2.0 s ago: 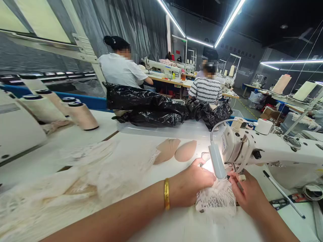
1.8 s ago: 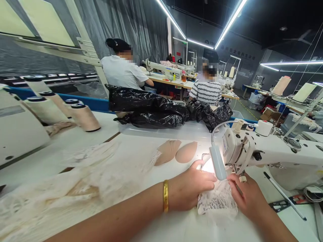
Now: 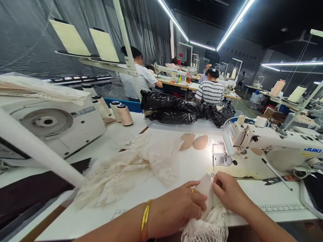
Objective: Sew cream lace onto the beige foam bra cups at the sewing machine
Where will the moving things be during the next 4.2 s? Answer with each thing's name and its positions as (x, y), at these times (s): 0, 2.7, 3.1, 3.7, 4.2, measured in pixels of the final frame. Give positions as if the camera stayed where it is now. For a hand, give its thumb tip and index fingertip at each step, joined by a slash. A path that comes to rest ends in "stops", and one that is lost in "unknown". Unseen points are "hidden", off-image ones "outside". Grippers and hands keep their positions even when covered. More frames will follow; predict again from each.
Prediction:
beige foam bra cup covered with cream lace: (204, 198) (189, 178) stops
right hand: (216, 184)/(217, 187) (241, 168)/(239, 165) outside outside outside

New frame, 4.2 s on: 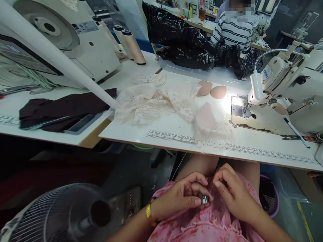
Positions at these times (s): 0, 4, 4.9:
beige foam bra cup covered with cream lace: (205, 118) (225, 107) (228, 111)
left hand: (202, 204)/(206, 187) (219, 102)/(225, 105) unknown
right hand: (217, 182)/(215, 189) (253, 127)/(247, 128) (247, 119)/(245, 122)

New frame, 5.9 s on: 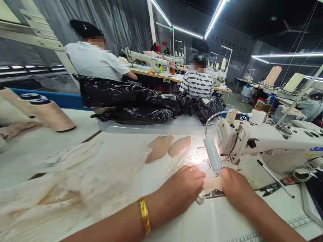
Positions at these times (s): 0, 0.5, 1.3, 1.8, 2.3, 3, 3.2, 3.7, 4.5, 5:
beige foam bra cup covered with cream lace: (202, 168) (198, 163) (191, 154) (190, 152) (189, 226) outside outside (198, 235) (213, 190) (215, 191)
left hand: (201, 185)/(198, 195) (203, 178)/(204, 183) (211, 170)/(208, 176) (206, 159)/(209, 163) (173, 238)/(194, 238) (180, 229)/(195, 222) (184, 234)/(202, 218) (191, 221)/(211, 230) (194, 207)/(201, 215) (196, 208)/(204, 214)
right hand: (227, 179)/(223, 183) (218, 182)/(212, 184) (222, 177)/(215, 177) (224, 179)/(214, 179) (201, 228)/(210, 184) outside/(225, 198) outside/(225, 197) outside/(222, 195) (222, 181)/(214, 185) (226, 179)/(214, 181)

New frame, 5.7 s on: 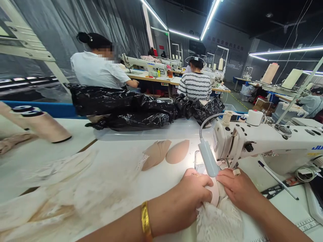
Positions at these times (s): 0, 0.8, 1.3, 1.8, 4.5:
beige foam bra cup covered with cream lace: (213, 193) (209, 185) (208, 182) (204, 176) (205, 174)
left hand: (190, 208)/(204, 213) (185, 196)/(194, 198) (197, 187)/(204, 190) (196, 187)/(201, 188) (191, 184)/(202, 187)
right hand: (227, 183)/(216, 185) (229, 183)/(218, 186) (230, 172)/(224, 171) (223, 189)/(215, 183) (229, 172)/(225, 173)

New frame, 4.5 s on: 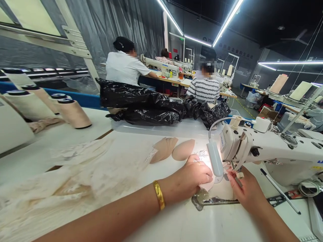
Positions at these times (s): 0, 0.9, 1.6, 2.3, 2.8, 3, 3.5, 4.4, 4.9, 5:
beige foam bra cup covered with cream lace: (208, 175) (206, 175) (207, 163) (205, 159) stops
cream lace piece: hidden hidden hidden (123, 192) (123, 192) (126, 191) (129, 194) (181, 239) (187, 207) (194, 208)
left hand: (194, 182)/(204, 186) (209, 196)/(201, 197) (208, 180)/(204, 186) outside (98, 196)/(137, 176) (105, 185)/(121, 186) (111, 193)/(117, 201) (161, 226)/(164, 231) (168, 220)/(169, 208) (161, 219)/(165, 185)
right hand: (232, 175)/(227, 176) (222, 197)/(219, 201) (223, 185)/(216, 182) (279, 209)/(268, 201) unknown

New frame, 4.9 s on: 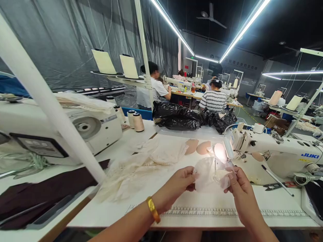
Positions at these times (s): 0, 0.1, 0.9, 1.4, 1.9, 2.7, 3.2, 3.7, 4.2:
cream lace piece: (211, 175) (215, 176) (213, 208) (194, 198) (203, 195) (197, 201) (216, 170) (208, 182) (212, 182)
beige foam bra cup: (191, 146) (191, 146) (191, 146) (191, 146) (191, 145) (205, 185) (218, 165) (211, 179) (214, 178)
left hand: (204, 174)/(201, 176) (201, 174)/(197, 163) (215, 212)/(207, 202) (202, 173)/(199, 172) (192, 144)/(190, 148) (218, 184)/(221, 164) (211, 161)/(205, 161) (205, 173)/(206, 176) (212, 167)/(216, 169)
right hand: (228, 174)/(223, 172) (230, 173)/(226, 168) (224, 195)/(225, 197) (222, 179)/(223, 189) (218, 172)/(219, 175) (216, 177)/(217, 180) (234, 162)/(226, 163) (220, 184)/(216, 189) (224, 177)/(219, 181)

